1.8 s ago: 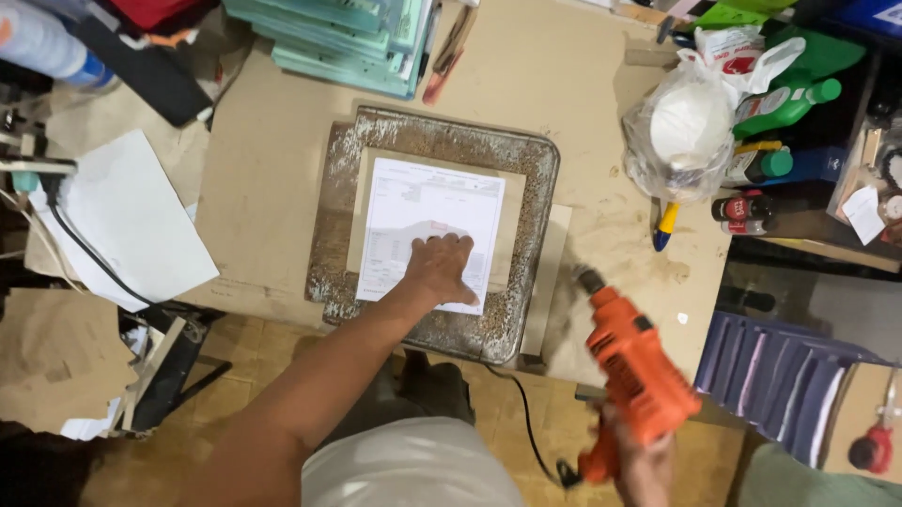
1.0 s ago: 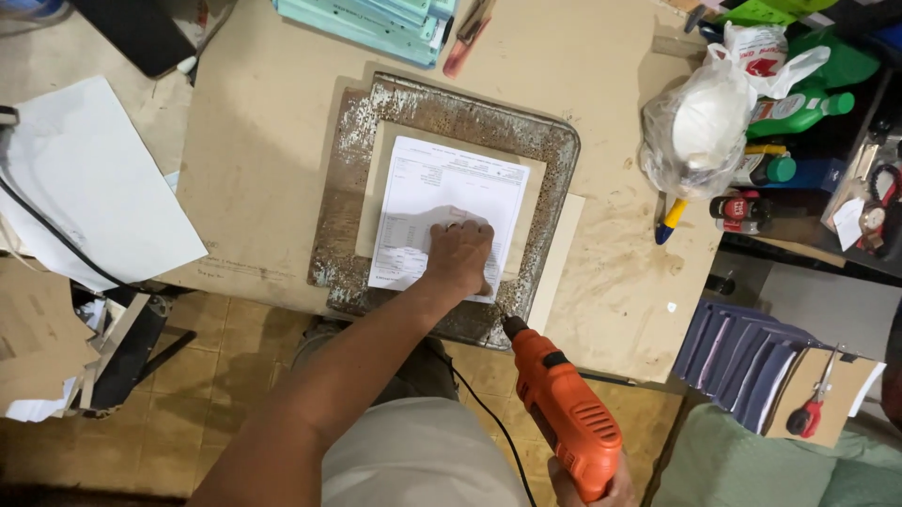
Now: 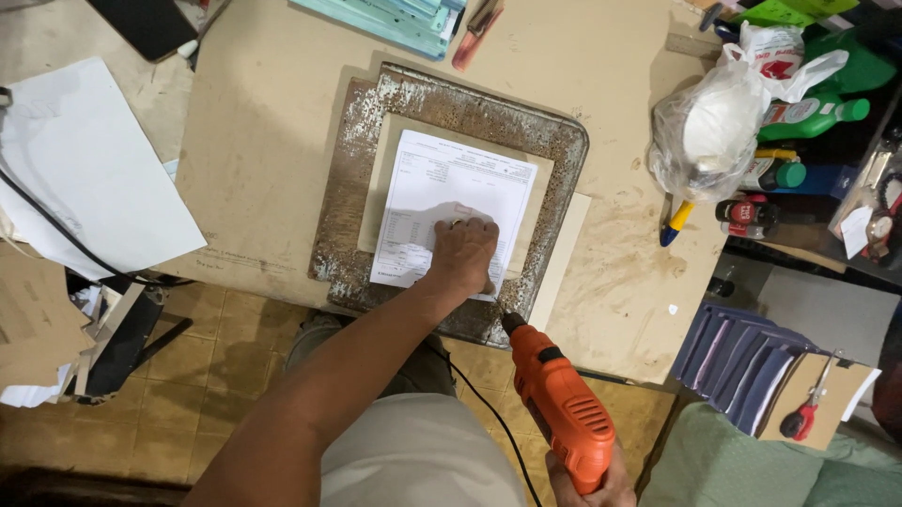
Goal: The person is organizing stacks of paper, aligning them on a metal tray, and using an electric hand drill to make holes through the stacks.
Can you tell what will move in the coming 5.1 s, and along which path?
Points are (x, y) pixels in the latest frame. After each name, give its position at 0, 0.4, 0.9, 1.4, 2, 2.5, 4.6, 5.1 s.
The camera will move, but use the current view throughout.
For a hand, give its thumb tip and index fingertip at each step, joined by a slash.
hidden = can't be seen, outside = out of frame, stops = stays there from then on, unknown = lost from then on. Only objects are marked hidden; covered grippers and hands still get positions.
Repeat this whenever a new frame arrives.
orange electric drill: (557, 399) (558, 398) (552, 386) (545, 376) (543, 368) (540, 363) hidden hidden
left hand: (496, 294)/(488, 239) (496, 295)/(487, 238) (494, 290)/(487, 241) (488, 281)/(487, 240) (487, 279)/(488, 240) (487, 282)/(486, 242) (492, 280)/(492, 241) (437, 272)/(453, 241)
right hand: (554, 451)/(589, 420) (551, 454)/(592, 419) (551, 448)/(597, 397) (549, 432)/(581, 385) (548, 430)/(585, 375) (545, 424)/(580, 364) unknown

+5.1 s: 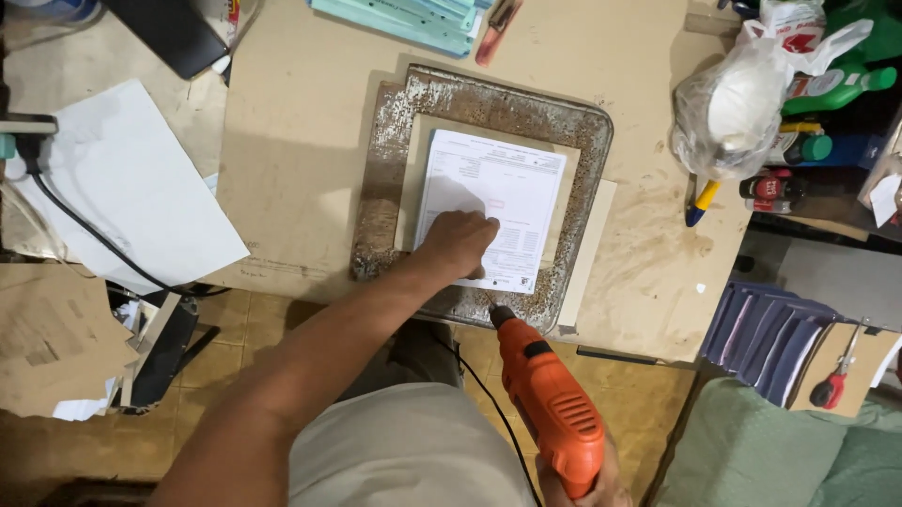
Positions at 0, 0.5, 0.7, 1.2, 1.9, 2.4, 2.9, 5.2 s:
orange electric drill: hidden (536, 375) (534, 371) (531, 372) (522, 351) (522, 346) (516, 338) (470, 374)
left hand: (473, 267)/(486, 235) (472, 260)/(483, 239) (474, 252)/(481, 241) (470, 261)/(483, 238) (473, 257)/(489, 234) (475, 254)/(489, 233) (477, 252)/(492, 233) (425, 267)/(431, 240)

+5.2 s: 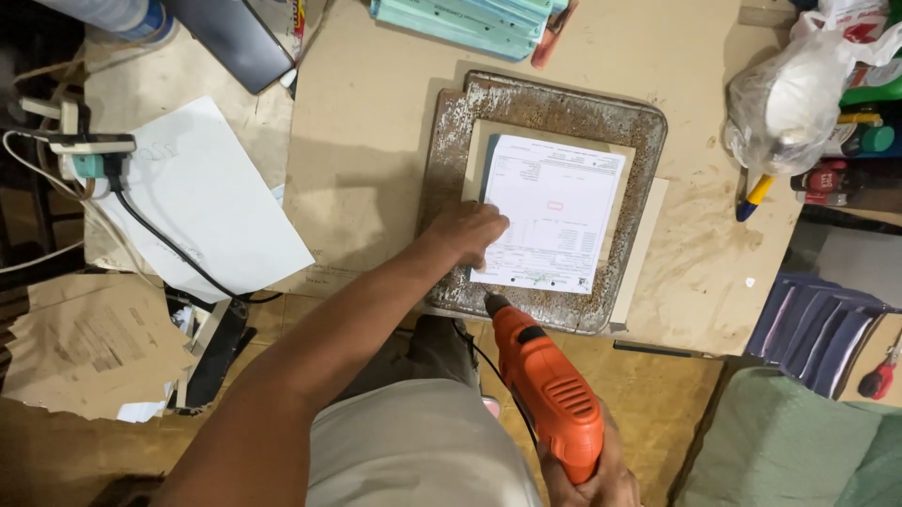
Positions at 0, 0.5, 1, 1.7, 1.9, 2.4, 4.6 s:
orange electric drill: (545, 377) (527, 363) (521, 355) (515, 356) (517, 356) (508, 351) hidden
left hand: (478, 269)/(485, 243) (477, 265)/(483, 243) (466, 257)/(485, 240) (467, 246)/(485, 243) (466, 245)/(480, 246) (469, 245)/(483, 243) (473, 248)/(492, 240)
right hand: (546, 445)/(591, 393) (532, 429)/(570, 369) (511, 426)/(534, 361) (487, 444)/(492, 382) (481, 452)/(482, 392) (468, 461)/(457, 407) unknown

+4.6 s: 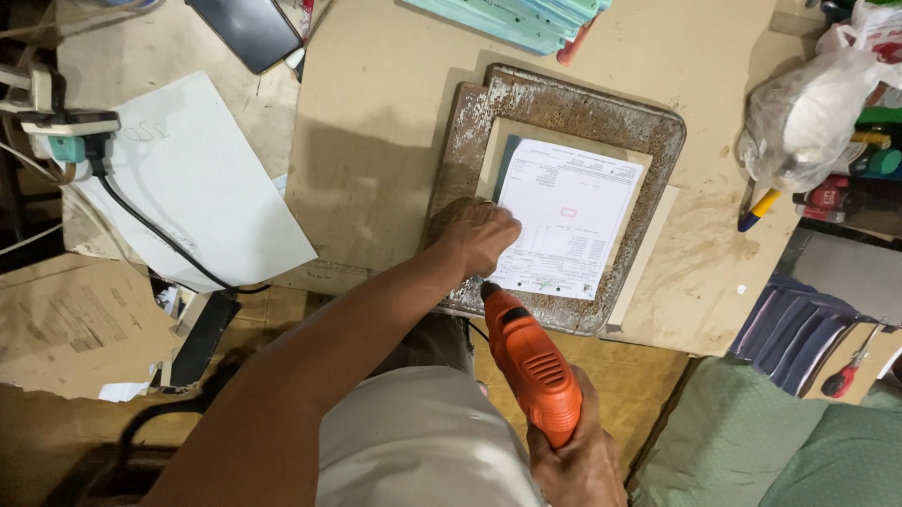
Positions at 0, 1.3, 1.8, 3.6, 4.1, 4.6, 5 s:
orange electric drill: hidden hidden (717, 331) (694, 296) stops
stack of printed forms with white top sheet: (562, 220) (563, 217) (561, 226) (565, 226) (571, 258) (558, 226) (551, 228)
left hand: (481, 250)/(501, 243) (503, 239)/(502, 245) (512, 293)/(552, 259) (540, 287)/(562, 237) (550, 360)/(565, 327) (488, 304)/(457, 284) (487, 284)/(461, 262)

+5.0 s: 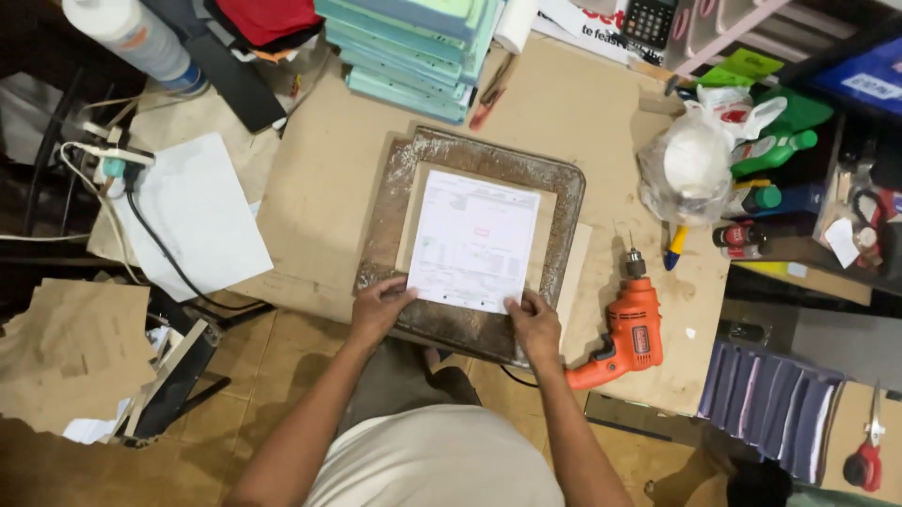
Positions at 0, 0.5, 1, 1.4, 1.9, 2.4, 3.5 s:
stack of printed forms with white top sheet: (474, 242) (477, 244) (472, 238) (493, 262) (516, 273) (498, 283) outside
left hand: (420, 291)/(404, 280) (419, 287)/(413, 274) (416, 290)/(418, 276) (457, 274)/(440, 229) (464, 271)/(456, 243) (453, 284)/(445, 246) (719, 455)/(724, 427)
right hand: (507, 299)/(520, 294) (503, 282)/(521, 294) (496, 261)/(514, 256) (515, 306)/(535, 268) (519, 309)/(529, 299) (508, 326)/(525, 316) outside

